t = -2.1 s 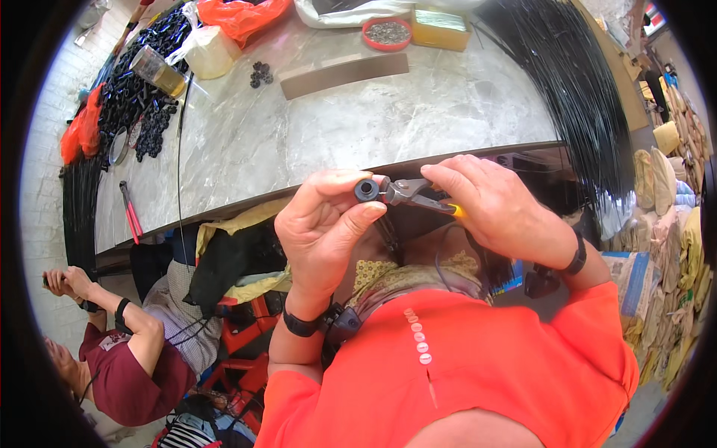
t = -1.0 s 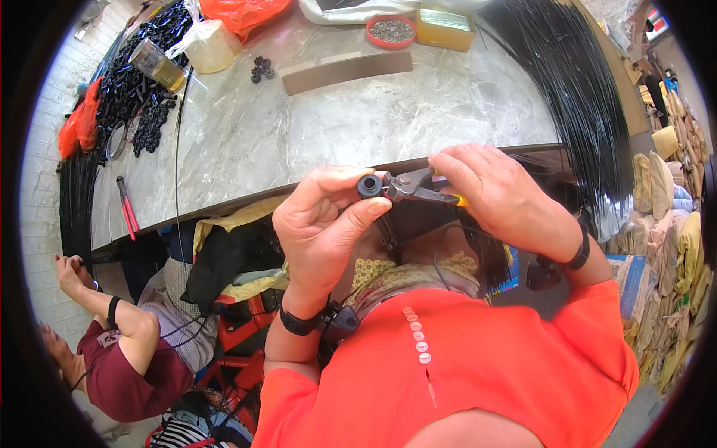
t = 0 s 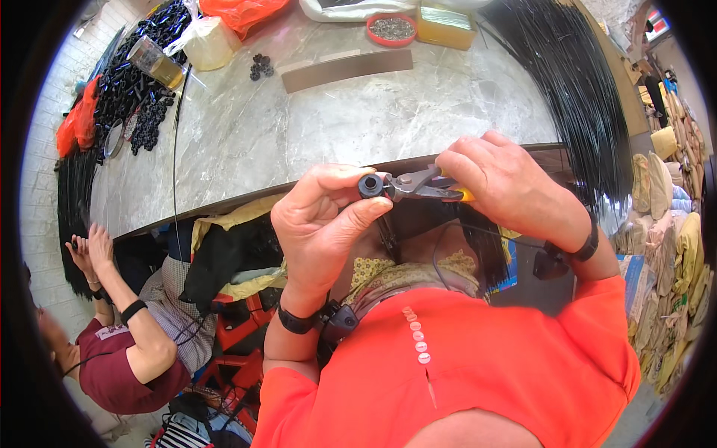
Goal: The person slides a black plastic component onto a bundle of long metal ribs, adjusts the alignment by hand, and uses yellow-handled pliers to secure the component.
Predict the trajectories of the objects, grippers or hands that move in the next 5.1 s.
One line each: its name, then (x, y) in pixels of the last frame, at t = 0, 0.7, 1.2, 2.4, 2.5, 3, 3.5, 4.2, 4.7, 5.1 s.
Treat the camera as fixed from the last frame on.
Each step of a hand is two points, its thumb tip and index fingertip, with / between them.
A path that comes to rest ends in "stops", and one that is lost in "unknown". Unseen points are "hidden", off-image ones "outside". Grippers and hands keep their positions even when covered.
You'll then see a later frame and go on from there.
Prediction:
yellow-handled pliers: (435, 186) (415, 213) (432, 238) (425, 244) (421, 246) (412, 248) (437, 140) (461, 93) stops
metal rib bundle with black plastic hub: (372, 187) (347, 197) (357, 201) (360, 202) (359, 202) (360, 206) (321, 190) (325, 198) (324, 204) (331, 211)
left hand: (381, 205)/(367, 175) (353, 215)/(344, 185) (365, 224)/(353, 187) (365, 222)/(357, 193) (363, 221)/(357, 195) (361, 228)/(355, 195) (327, 205)/(318, 176) (335, 214)/(323, 179) (336, 221)/(320, 185) (346, 230)/(330, 192)
right hand: (461, 188)/(449, 165) (426, 240)/(417, 231) (446, 253)/(427, 257) (430, 259)/(432, 262) (425, 258)/(428, 262) (413, 266)/(419, 263) (433, 174)/(435, 146) (404, 34)/(406, 33) (394, 27)/(389, 22) (390, 15)/(391, 12)

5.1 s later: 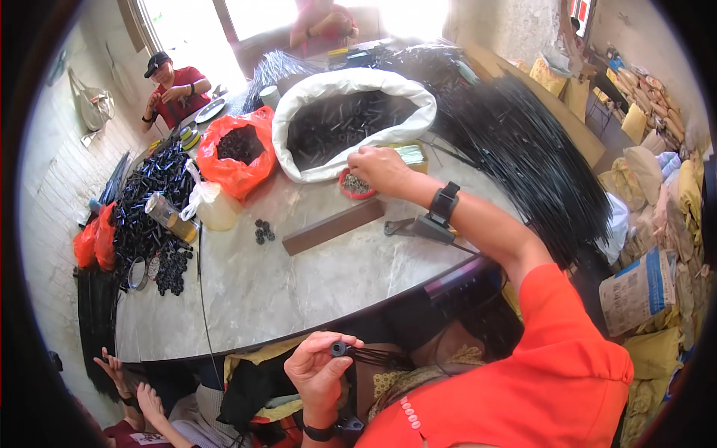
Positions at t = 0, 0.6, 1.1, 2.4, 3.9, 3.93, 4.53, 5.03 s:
metal rib bundle with black plastic hub: (341, 349) (352, 341) (344, 342) (341, 342) (347, 342) (346, 343) (343, 337) (338, 330)
small metal pin: hidden hidden (364, 296) (356, 331) hidden hidden hidden hidden
left hand: (354, 359)/(337, 337) (362, 350)/(346, 327) (354, 352)/(337, 330) (351, 353)/(336, 331) (351, 347)/(345, 333) (348, 348)/(341, 333) (351, 342)/(334, 327) (347, 335)/(330, 321)
right hand: (355, 168)/(355, 165) (382, 218)/(378, 234) (371, 286)/(362, 292) (367, 323)/(361, 322) (362, 341)/(362, 336) (359, 341)/(359, 337) (361, 337)/(358, 329) (356, 330)/(359, 322)

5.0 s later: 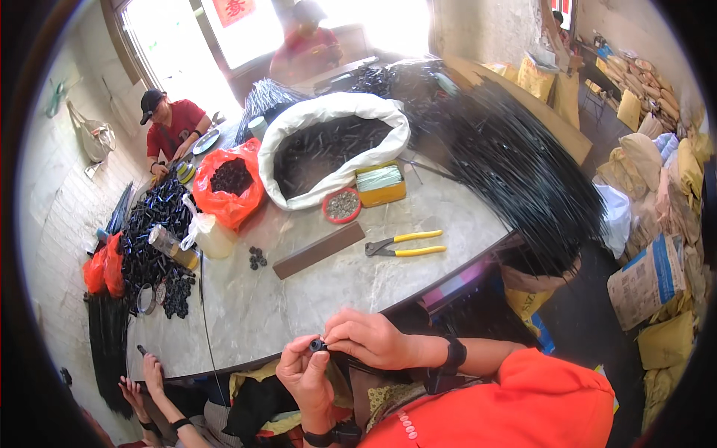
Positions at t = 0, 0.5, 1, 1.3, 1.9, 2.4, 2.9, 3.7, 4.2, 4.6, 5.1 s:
yellow-handled pliers: (400, 245) (400, 245) (400, 245) (400, 245) (397, 243) (377, 348) (381, 351) (378, 364) (378, 365) (380, 363) (382, 356)
left hand: (327, 351)/(312, 338) (327, 354)/(308, 343) (327, 356)/(312, 344) (323, 355)/(312, 343) (321, 358)/(310, 342) (317, 358)/(309, 342) (328, 361)/(317, 347) (332, 368)/(318, 351) (330, 369)/(318, 350) (332, 370)/(318, 352) (323, 359)/(313, 341)
right hand: (333, 346)/(334, 339) (328, 349)/(327, 341) (335, 355)/(328, 341) (385, 273)/(385, 244) (397, 251)/(404, 251) (384, 365)/(390, 362) (388, 367)/(384, 365) (386, 378)/(380, 376) (387, 379)/(380, 376) (388, 377)/(381, 375) (386, 365)/(380, 367)

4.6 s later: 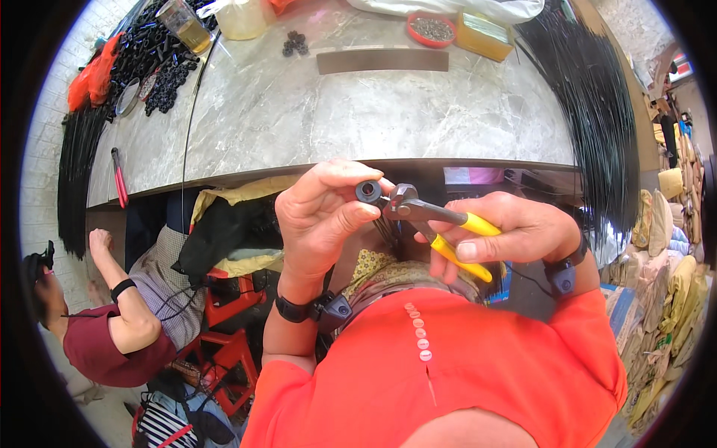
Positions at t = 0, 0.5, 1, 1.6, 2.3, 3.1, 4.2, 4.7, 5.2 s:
yellow-handled pliers: (446, 227) (445, 213) (463, 166) (427, 246) (424, 284) (425, 276) (444, 267) (450, 266) (425, 260)
metal rib bundle with black plastic hub: (370, 193) (358, 174) (351, 175) (342, 195) (343, 207) (352, 205) (366, 216) stops
left hand: (376, 213)/(369, 178) (363, 191)/(361, 160) (356, 188)/(352, 158) (347, 209)/(350, 178) (346, 226)/(351, 190) (354, 218)/(357, 187) (371, 232)/(372, 198) (379, 236)/(379, 202) (375, 230)/(375, 197)
right hand: (458, 252)/(431, 244) (451, 232)/(425, 231) (458, 165)/(433, 173) (442, 261)/(397, 261) (436, 270)/(388, 284) (437, 268)/(409, 276) (462, 273)/(427, 273) (461, 274)/(435, 281) (430, 282)/(419, 280)

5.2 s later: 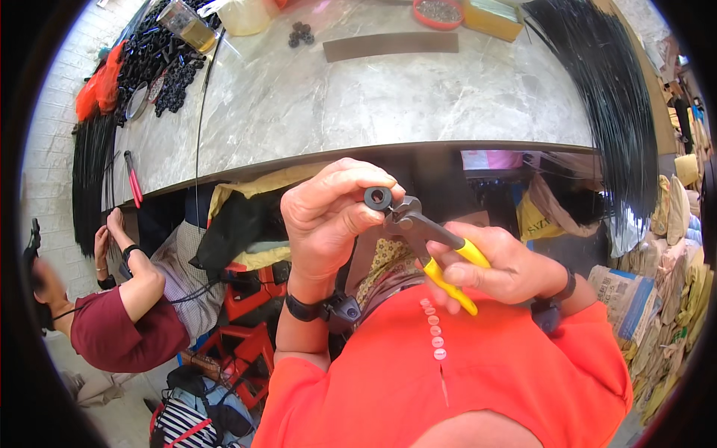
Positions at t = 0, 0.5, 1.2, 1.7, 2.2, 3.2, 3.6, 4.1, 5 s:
yellow-handled pliers: (438, 246) (445, 244) (469, 209) (475, 222) (484, 244) (474, 218) (477, 214) (481, 209) (476, 202)
metal rib bundle with black plastic hub: (379, 199) (379, 198) (395, 188) (403, 192) (408, 206) (405, 188) (409, 191) (408, 189) (408, 185)
left hand: (388, 216)/(387, 182) (387, 215)/(386, 177) (405, 203)/(395, 168) (409, 207)/(403, 176) (413, 219)/(412, 187) (415, 208)/(405, 169) (417, 211)/(410, 174) (416, 210)/(409, 172) (416, 205)/(409, 168)
right hand: (446, 270)/(436, 268) (451, 299)/(457, 268) (481, 223)/(484, 172) (490, 250)/(486, 189) (494, 295)/(476, 221) (489, 241)/(465, 188) (489, 237)/(468, 183) (496, 222)/(473, 170) (491, 216)/(479, 178)

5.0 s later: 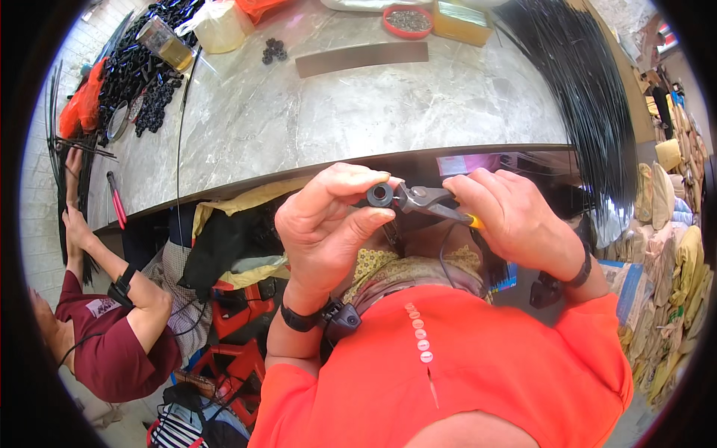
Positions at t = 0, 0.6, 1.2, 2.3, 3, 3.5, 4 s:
yellow-handled pliers: (450, 207) (431, 211) (433, 215) (475, 85) (488, 87) stops
metal rib bundle with black plastic hub: (381, 196) (359, 200) (363, 204) (320, 173) (323, 178) (332, 186) (340, 190)
left hand: (389, 214)/(380, 179) (374, 220)/(354, 187) (377, 225)/(358, 193) (333, 190)/(318, 159) (334, 193)/(321, 164) (345, 202)/(329, 169) (353, 205)/(338, 173)
right hand: (467, 220)/(451, 183) (440, 233)/(416, 182) (442, 231)/(422, 185) (472, 100)/(484, 83) (434, 90)/(435, 89) (457, 67)/(445, 62) (454, 100)/(440, 93)

